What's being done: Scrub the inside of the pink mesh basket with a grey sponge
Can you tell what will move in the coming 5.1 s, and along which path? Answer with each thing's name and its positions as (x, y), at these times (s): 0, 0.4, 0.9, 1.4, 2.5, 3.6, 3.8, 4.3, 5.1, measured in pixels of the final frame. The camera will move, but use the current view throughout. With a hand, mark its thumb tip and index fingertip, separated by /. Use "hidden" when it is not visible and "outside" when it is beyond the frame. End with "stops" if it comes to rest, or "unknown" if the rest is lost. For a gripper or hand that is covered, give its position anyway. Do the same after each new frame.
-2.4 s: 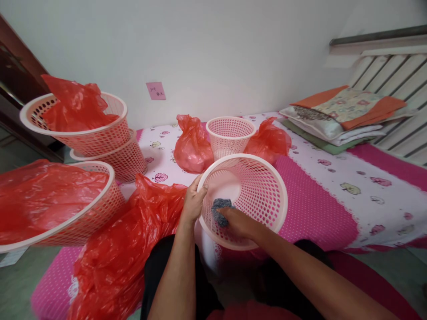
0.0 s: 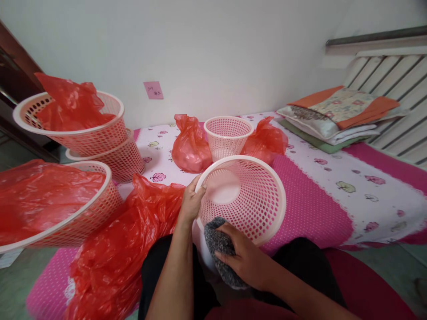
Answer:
pink mesh basket: (240, 201) (239, 201) (239, 199) (237, 200) (236, 193) (240, 198) stops
grey sponge cloth: (222, 250) (218, 250) (212, 258) (273, 208) (265, 201) (216, 190) hidden hidden (224, 221)
right hand: (218, 253)/(212, 235) (213, 252)/(211, 234) (211, 273)/(203, 253) (273, 202)/(270, 193) (267, 196)/(267, 192) (217, 194)/(214, 195) unknown

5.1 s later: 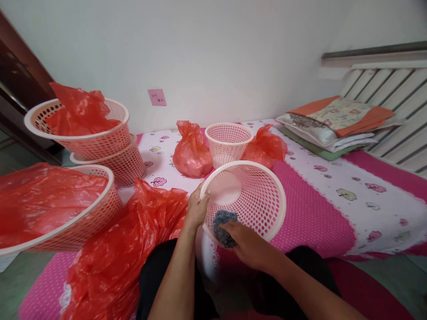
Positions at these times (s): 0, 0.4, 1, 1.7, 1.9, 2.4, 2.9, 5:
pink mesh basket: (242, 204) (242, 203) (239, 204) (238, 199) (241, 199) (247, 197) (242, 198) (240, 207)
grey sponge cloth: (224, 227) (229, 257) (282, 286) (291, 253) (292, 250) (288, 249) (265, 249) (221, 211)
left hand: (210, 190)/(211, 178) (210, 189)/(211, 179) (209, 186)/(209, 176) (206, 181)/(206, 173) (208, 180)/(209, 172) (214, 177)/(214, 169) (205, 182)/(207, 175) (213, 186)/(217, 178)
right hand: (233, 245)/(216, 229) (235, 272)/(213, 247) (278, 275)/(264, 255) (299, 242)/(290, 236) (298, 240)/(290, 234) (296, 236)/(287, 230) (274, 234)/(263, 229) (227, 225)/(214, 211)

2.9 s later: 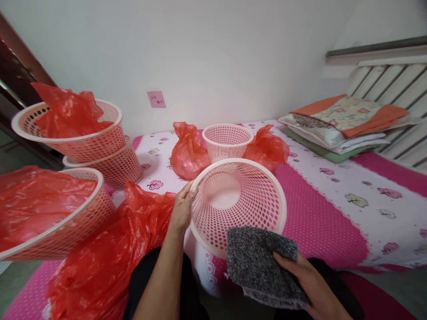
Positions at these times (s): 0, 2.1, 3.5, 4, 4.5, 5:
pink mesh basket: (238, 206) (235, 216) (237, 218) (238, 218) (236, 212) (233, 213)
grey sponge cloth: (263, 266) (217, 218) (224, 254) (216, 256) (238, 284) (275, 214)
left hand: (197, 187)/(201, 179) (205, 193)/(210, 183) (207, 195)/(211, 182) (206, 195)/(211, 184) (202, 191)/(206, 183) (201, 190)/(205, 182)
right hand: (273, 249)/(262, 241) (223, 233)/(210, 218) (218, 255)/(214, 249) (207, 243)/(205, 236) (239, 276)/(232, 265) (273, 206)/(273, 201)

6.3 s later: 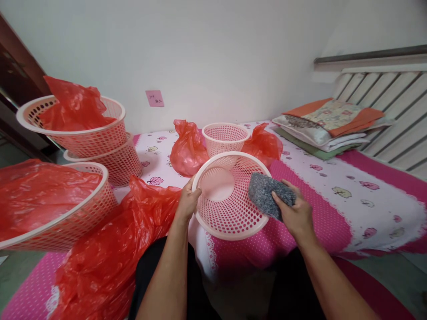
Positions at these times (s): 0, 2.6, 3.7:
grey sponge cloth: (270, 195) (220, 214) (222, 231)
right hand: (272, 192)/(275, 186) (225, 230)/(211, 216) (223, 238)/(217, 233)

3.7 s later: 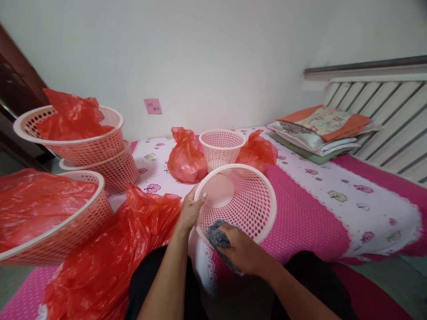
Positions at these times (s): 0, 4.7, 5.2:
pink mesh basket: (235, 206) (232, 197) (234, 202)
grey sponge cloth: (220, 240) (241, 209) (215, 200)
left hand: (209, 193)/(207, 182) (196, 184)/(203, 179) (203, 196)/(205, 182)
right hand: (221, 247)/(215, 242) (239, 205)/(240, 201) (217, 204)/(214, 207)

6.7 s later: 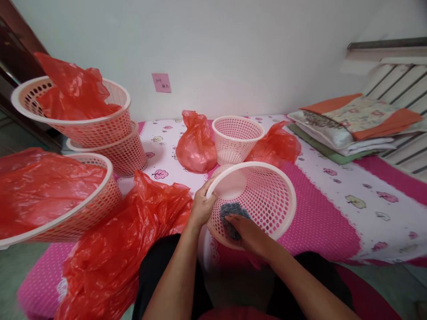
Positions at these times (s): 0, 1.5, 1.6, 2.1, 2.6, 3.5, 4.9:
grey sponge cloth: (233, 220) (233, 251) (232, 250) (229, 255) (241, 255) (260, 254) hidden
right hand: (234, 236)/(222, 217) (227, 250)/(225, 229) (225, 246)/(223, 230) (234, 260)/(225, 243) unknown

